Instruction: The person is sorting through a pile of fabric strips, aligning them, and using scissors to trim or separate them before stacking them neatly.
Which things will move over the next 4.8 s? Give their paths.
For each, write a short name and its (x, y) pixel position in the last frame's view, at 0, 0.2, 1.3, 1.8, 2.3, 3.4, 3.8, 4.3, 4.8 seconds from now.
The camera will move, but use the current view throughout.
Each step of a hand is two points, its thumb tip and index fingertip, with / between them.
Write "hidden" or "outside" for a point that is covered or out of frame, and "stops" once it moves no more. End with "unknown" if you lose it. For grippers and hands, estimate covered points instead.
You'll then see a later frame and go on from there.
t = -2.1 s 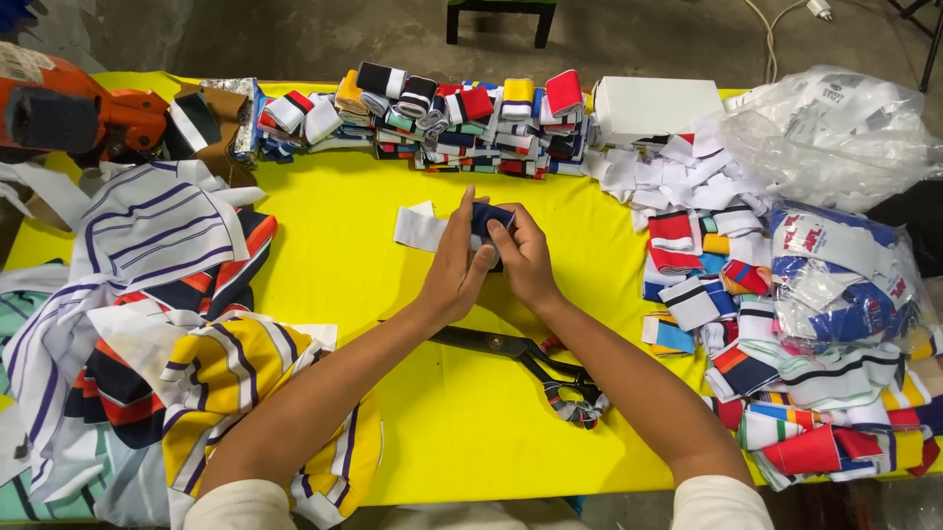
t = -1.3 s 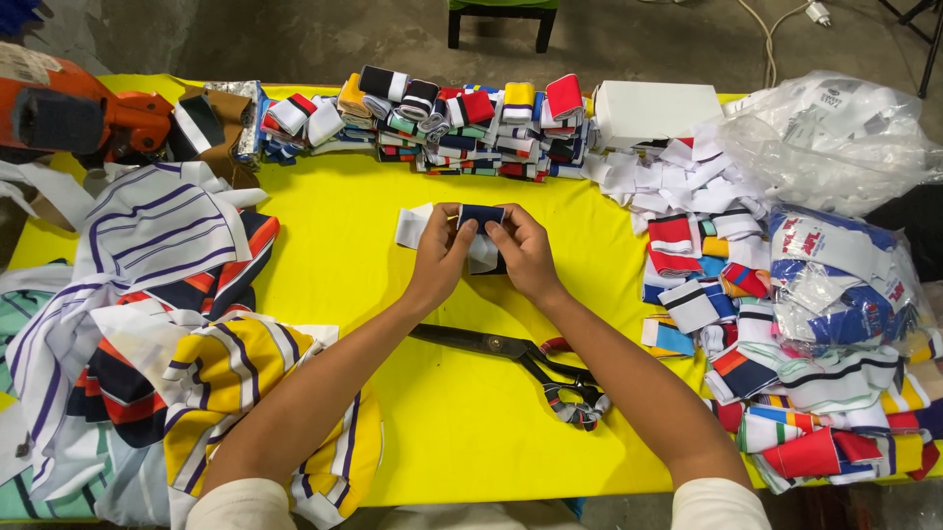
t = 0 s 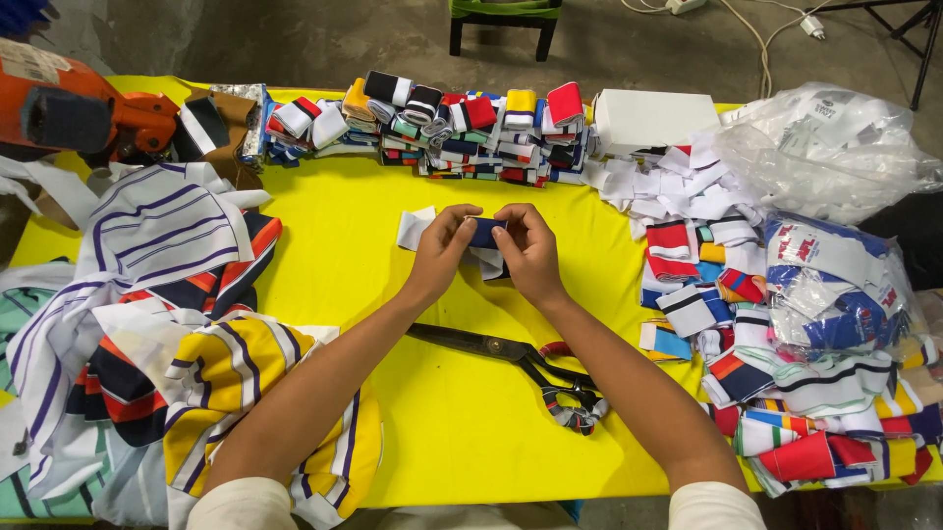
navy and white fabric strip: (483, 238) (479, 238) (457, 234) (401, 218) (415, 223) (478, 261) (479, 258) (490, 241) (480, 253)
left hand: (466, 222)/(480, 210) (466, 227)/(474, 219) (432, 208)/(437, 197) (271, 169)/(271, 167) (239, 174)/(238, 172) (469, 232)/(472, 221) (470, 230)/(473, 217) (491, 242)/(472, 197) (473, 230)/(478, 215)
right hand: (495, 228)/(494, 219) (488, 229)/(491, 217) (456, 269)/(448, 257) (497, 259)/(493, 260) (544, 263)/(537, 265) (485, 236)/(476, 238) (490, 230)/(482, 232) stops

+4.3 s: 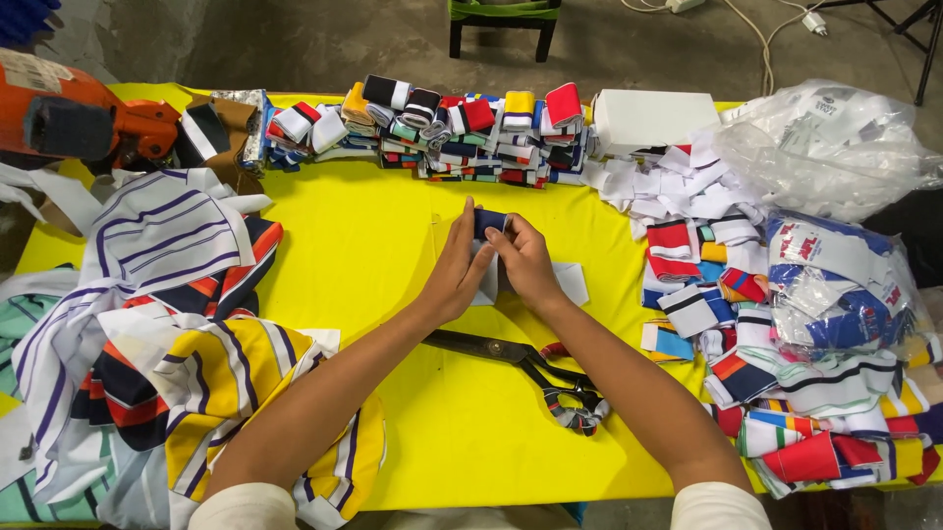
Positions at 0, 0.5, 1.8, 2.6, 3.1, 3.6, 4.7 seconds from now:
navy and white fabric strip: (491, 243) (481, 256) (481, 250) (476, 244) (484, 245) (515, 223) (568, 215)
left hand: (491, 244)/(473, 200) (473, 233)/(479, 217) (470, 228)/(480, 220) (466, 236)/(471, 228) (478, 237)/(477, 215) (467, 235)/(469, 188) (419, 342)/(465, 313)
right hand: (491, 232)/(485, 224) (492, 235)/(484, 228) (494, 230)/(492, 222) (479, 243)/(472, 236) (491, 236)/(484, 238) (581, 202)/(578, 209) (653, 145)/(657, 139)

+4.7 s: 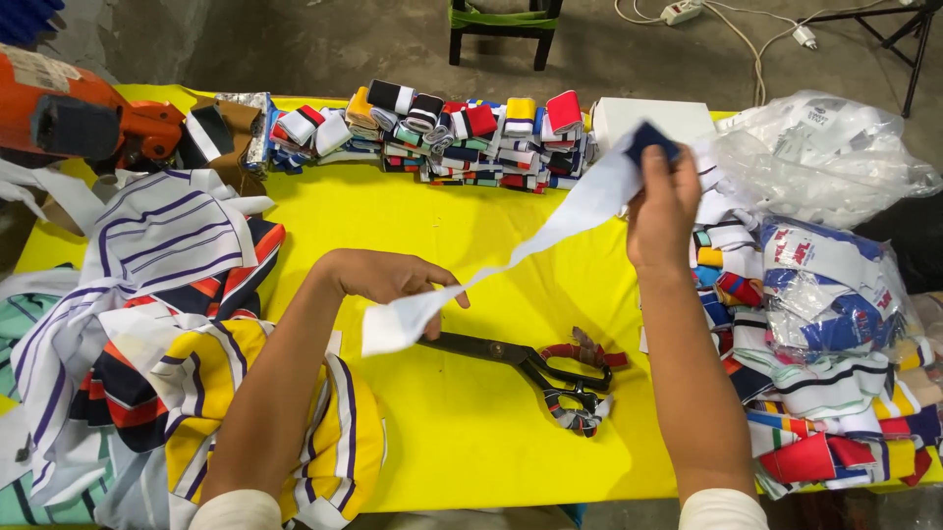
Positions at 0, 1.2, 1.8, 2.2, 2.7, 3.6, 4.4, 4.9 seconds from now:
navy and white fabric strip: (567, 216) (482, 273) (487, 275) (483, 273) (479, 268) (472, 276) (465, 285) (470, 277)
left hand: (421, 340)/(466, 313) (471, 244)/(475, 226) (458, 242)/(474, 233) (474, 244)/(479, 235) (468, 245)/(471, 233) (464, 241)/(465, 230) (464, 240)/(460, 238) (469, 241)/(474, 229)
right hand: (651, 148)/(654, 143) (485, 240)/(483, 234) (503, 237)/(489, 238) (486, 243)/(490, 227) (496, 246)/(494, 227) (475, 253)/(472, 247) (471, 260)/(465, 252) (489, 242)/(482, 236)

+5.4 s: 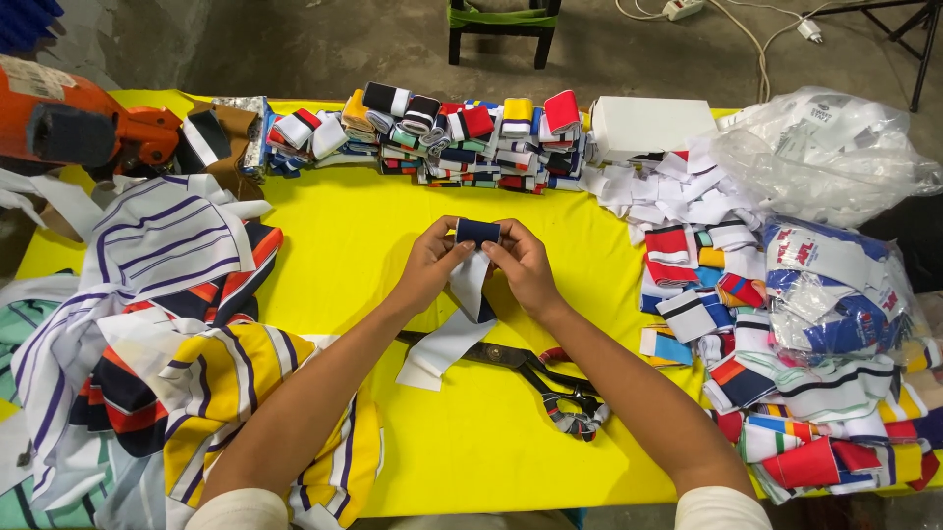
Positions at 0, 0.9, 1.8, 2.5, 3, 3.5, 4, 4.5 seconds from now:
navy and white fabric strip: (470, 277) (474, 277) (462, 274) (407, 251) (374, 239) (445, 283) (466, 278) (462, 281)
left hand: (472, 245)/(476, 227) (465, 236)/(473, 232) (449, 224)/(450, 223) (316, 180)/(329, 186) (251, 175)/(266, 182) (383, 186)/(390, 191) (473, 239)/(472, 234) (469, 237)/(472, 234)
right hand: (489, 245)/(485, 235) (487, 246)/(491, 218) (457, 272)/(453, 270) (456, 299)/(447, 303) (471, 289)/(468, 299) (537, 339)/(530, 338) (478, 248)/(471, 244) (479, 253)/(473, 250)

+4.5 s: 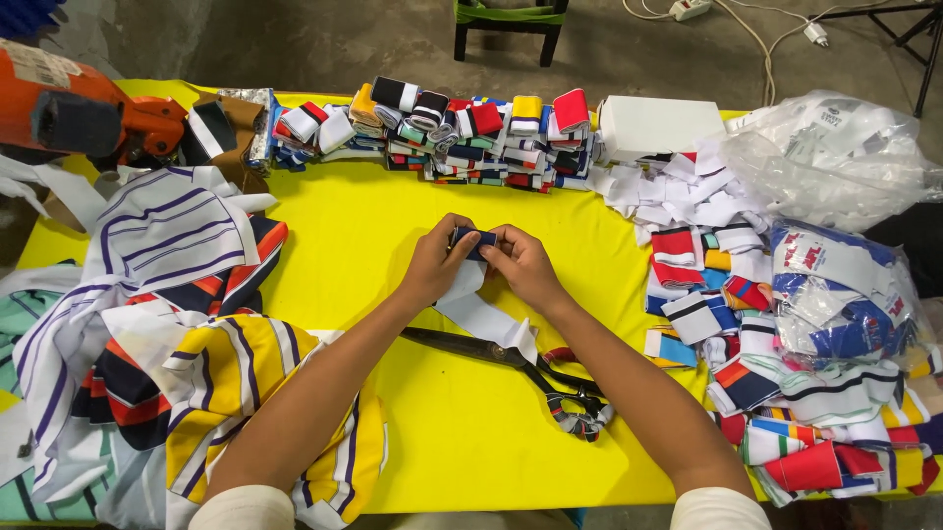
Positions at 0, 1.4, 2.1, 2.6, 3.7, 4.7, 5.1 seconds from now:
navy and white fabric strip: (466, 277) (475, 268) (477, 260) (478, 260) (481, 258) (407, 232) (375, 227)
left hand: (474, 233)/(476, 230) (461, 244)/(479, 227) (473, 237)/(469, 224) (475, 238)/(473, 227) (480, 243)/(477, 228) (336, 176)/(344, 181) (289, 166)/(297, 170)
right hand: (483, 249)/(478, 246) (497, 236)/(497, 224) (487, 245)/(482, 237) (490, 246)/(487, 237) (487, 246)/(484, 242) (450, 286)/(450, 315) (450, 289)/(448, 308)

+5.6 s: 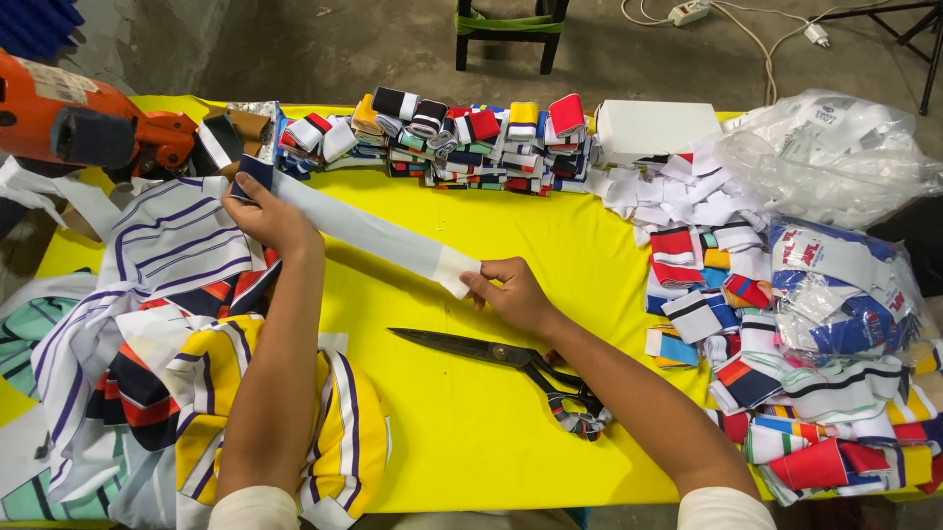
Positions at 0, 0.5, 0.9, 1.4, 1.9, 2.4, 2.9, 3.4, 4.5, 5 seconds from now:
navy and white fabric strip: (358, 228) (375, 212) (468, 259) stops
left hand: (243, 181)/(254, 182) (335, 161)/(333, 159) (473, 230)/(474, 221) (473, 234)/(474, 223) (476, 244)/(483, 239) (473, 244)/(476, 235) (473, 241)/(475, 231) (471, 239)/(475, 228) (472, 241)/(479, 226) (465, 229)/(480, 231)
right hand: (463, 274)/(463, 300) (490, 245)/(483, 248) (490, 252)/(480, 249) (490, 245)/(485, 240) (497, 241)/(488, 248) (488, 251)/(485, 251) (490, 246)/(485, 246) (485, 247)/(479, 244) (484, 256)/(484, 243) (489, 255)/(490, 240)

